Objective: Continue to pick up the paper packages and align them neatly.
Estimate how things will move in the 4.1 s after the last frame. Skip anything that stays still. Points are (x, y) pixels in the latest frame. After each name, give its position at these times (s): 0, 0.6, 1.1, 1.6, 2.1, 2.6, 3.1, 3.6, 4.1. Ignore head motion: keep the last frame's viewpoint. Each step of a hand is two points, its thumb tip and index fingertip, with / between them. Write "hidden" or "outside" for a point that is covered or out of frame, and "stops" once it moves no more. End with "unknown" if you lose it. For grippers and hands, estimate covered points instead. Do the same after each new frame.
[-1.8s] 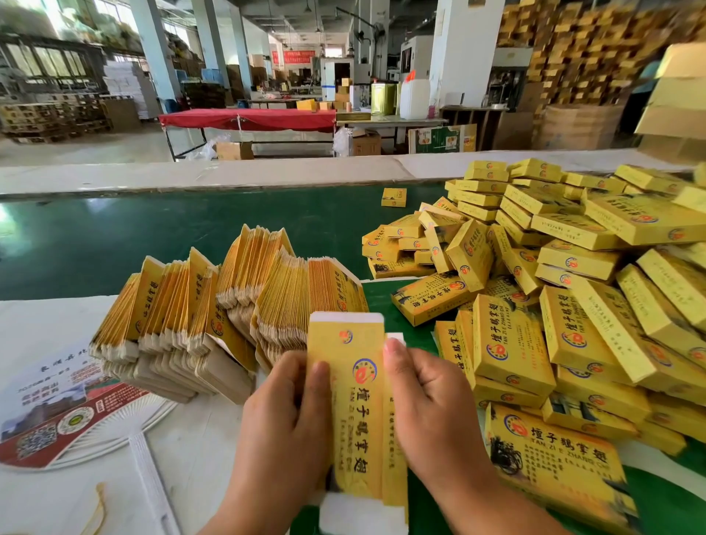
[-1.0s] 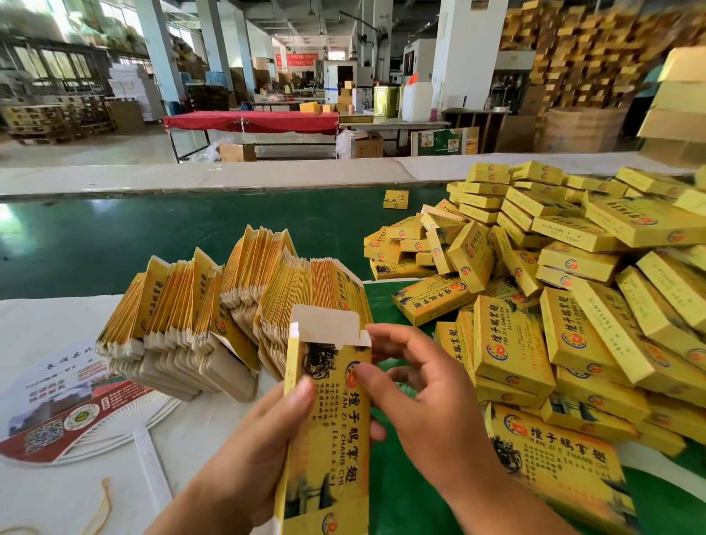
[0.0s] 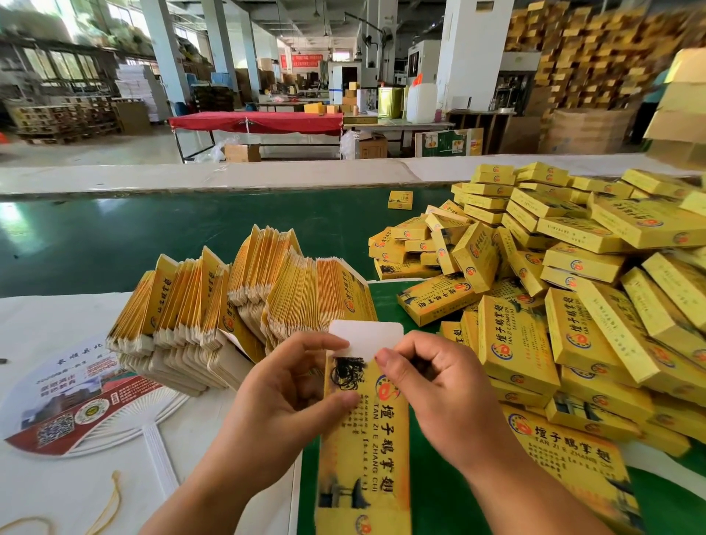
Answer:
yellow printed paper box: (364, 439) (376, 448) (355, 447) (356, 452) (350, 459) (354, 459) (358, 457) (328, 424) (314, 345)
left hand: (360, 404)/(346, 356) (350, 388)/(337, 406) (323, 375)/(334, 341) (333, 377)/(330, 372) (335, 377)/(333, 373) (335, 379)/(342, 387) (335, 372)/(344, 385) (307, 352)/(321, 362) (289, 340)/(321, 356)
right hand: (377, 352)/(383, 383) (373, 362)/(392, 394) (367, 368)/(359, 344) (364, 372)/(363, 363) (360, 379)/(358, 369) (359, 369)/(364, 372) (365, 363)/(368, 369) (382, 369)/(358, 331) (353, 383)/(349, 365)

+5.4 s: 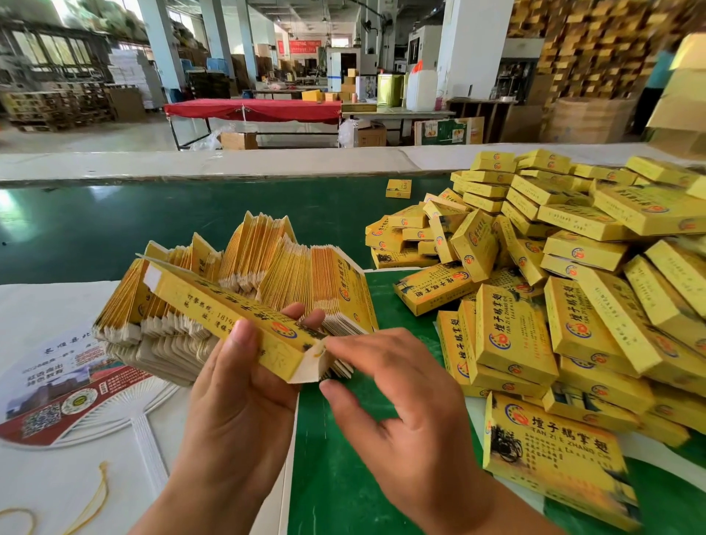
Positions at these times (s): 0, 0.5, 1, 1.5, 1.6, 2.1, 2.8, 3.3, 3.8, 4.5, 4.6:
yellow printed paper box: (237, 320) (247, 324) (280, 330) (284, 334) (286, 332) (299, 329) (340, 383) (344, 387) stops
right hand: (331, 376)/(333, 339) (339, 364)/(332, 341) (337, 383)/(362, 374) (335, 392)/(336, 371) (331, 394)/(334, 373) (323, 403)/(335, 369) (352, 369)/(334, 335) (357, 369)/(368, 325) (366, 357)/(366, 360) (362, 360)/(357, 331) (364, 358)/(358, 338)

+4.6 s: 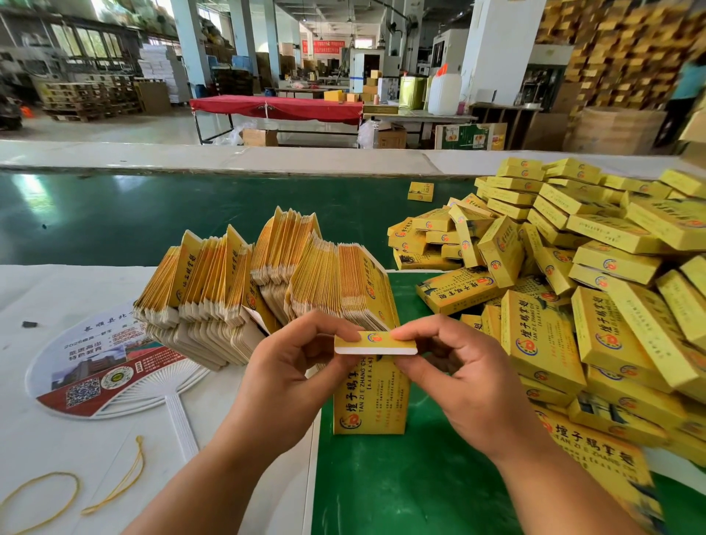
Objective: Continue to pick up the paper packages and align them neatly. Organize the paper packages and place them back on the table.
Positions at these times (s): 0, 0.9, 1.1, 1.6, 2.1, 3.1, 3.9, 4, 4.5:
yellow printed paper box: (372, 386) (369, 373) (370, 366) (377, 377) (357, 365) (384, 380) (402, 340) (470, 273) (529, 283)
left hand: (356, 355)/(358, 340) (399, 380)/(356, 310) (407, 401)/(364, 320) (401, 418)/(374, 326) (390, 391)/(349, 311) (365, 351)/(376, 335) (360, 357)/(375, 372) (363, 355)/(375, 374) (378, 360)/(368, 372)
right hand: (395, 355)/(389, 334) (393, 352)/(399, 348) (379, 356)/(387, 359) (381, 353)/(384, 364) (366, 370)/(358, 341) (401, 354)/(388, 329) (427, 369)/(415, 330) (477, 316)/(478, 273) (514, 303)/(524, 275)

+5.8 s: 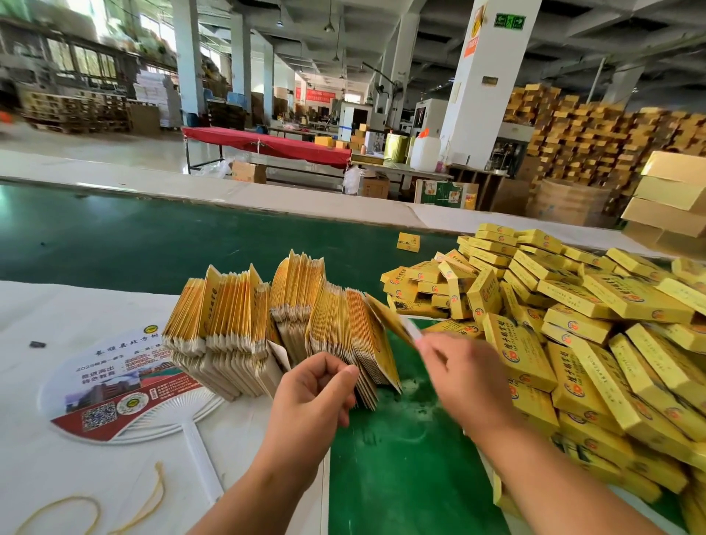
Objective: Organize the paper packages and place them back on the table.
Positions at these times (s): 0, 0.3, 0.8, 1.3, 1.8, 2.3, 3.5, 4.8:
yellow printed paper box: (392, 320) (447, 279) (375, 436) (374, 457) (378, 419) (387, 419) (393, 432) (374, 446)
left hand: (353, 367)/(353, 388) (327, 350)/(337, 374) (340, 358)/(394, 365) (403, 451)/(411, 454) (397, 409)/(412, 393) (434, 462)/(397, 386) (363, 371)/(378, 392) (355, 393)/(400, 382)
right hand: (417, 341)/(416, 358) (505, 266)/(492, 278) (409, 363)/(398, 337) (396, 416)/(389, 411) (402, 399)/(399, 370) (393, 406)/(377, 405) (420, 370)/(397, 404) (421, 388)/(424, 412)

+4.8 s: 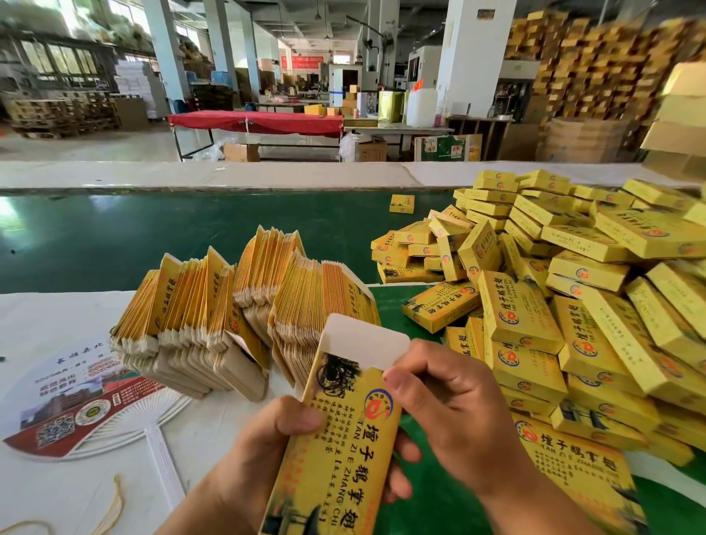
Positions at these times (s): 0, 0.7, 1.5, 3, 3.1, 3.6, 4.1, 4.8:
yellow printed paper box: (336, 441) (391, 452) (361, 451) (358, 397) (361, 397) (367, 398) (352, 394) (393, 393)
left hand: (320, 380)/(372, 362) (377, 414)/(364, 393) (353, 390)/(350, 356) (399, 442)/(359, 374) (395, 445)/(361, 367) (387, 446)/(358, 350) (378, 428)/(334, 336) (391, 490)/(391, 352)
right hand: (385, 371)/(391, 398) (403, 354)/(412, 393) (377, 378)/(365, 350) (376, 361)/(382, 376) (380, 355)/(389, 378) (386, 358)/(395, 384) (371, 372)/(365, 378) (414, 346)/(405, 360)

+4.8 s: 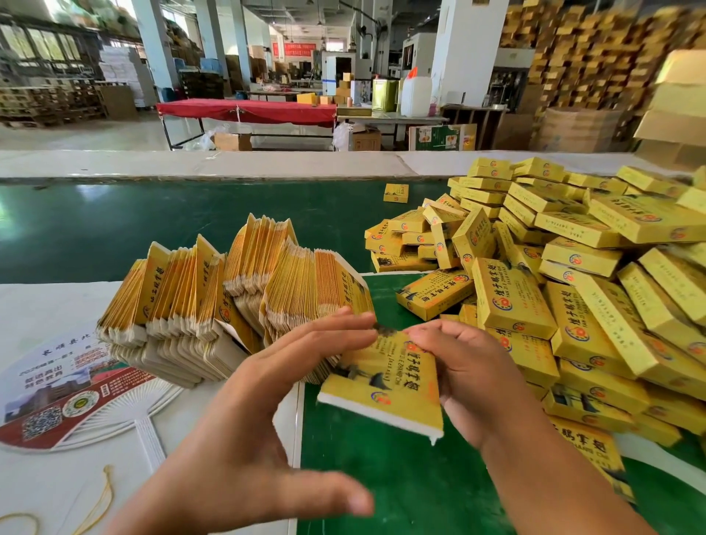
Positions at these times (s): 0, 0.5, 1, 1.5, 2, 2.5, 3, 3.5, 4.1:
yellow printed paper box: (386, 381) (349, 389) (349, 391) (342, 391) (339, 395) (337, 396) (334, 397) (336, 403) (343, 387)
left hand: (384, 475)/(383, 338) (347, 380)/(344, 356) (334, 371)/(324, 348) (334, 369)/(326, 374) (331, 368)/(318, 328) (330, 368)/(327, 351) (325, 362)/(326, 350) (337, 356)/(320, 325) (379, 414)/(341, 339)
right hand: (407, 334)/(398, 347) (372, 364)/(360, 342) (374, 365)/(364, 343) (366, 365)/(366, 350) (365, 368)/(379, 327) (363, 367)/(354, 346) (367, 364)/(353, 348) (365, 358)/(361, 350) (348, 363)/(350, 365)

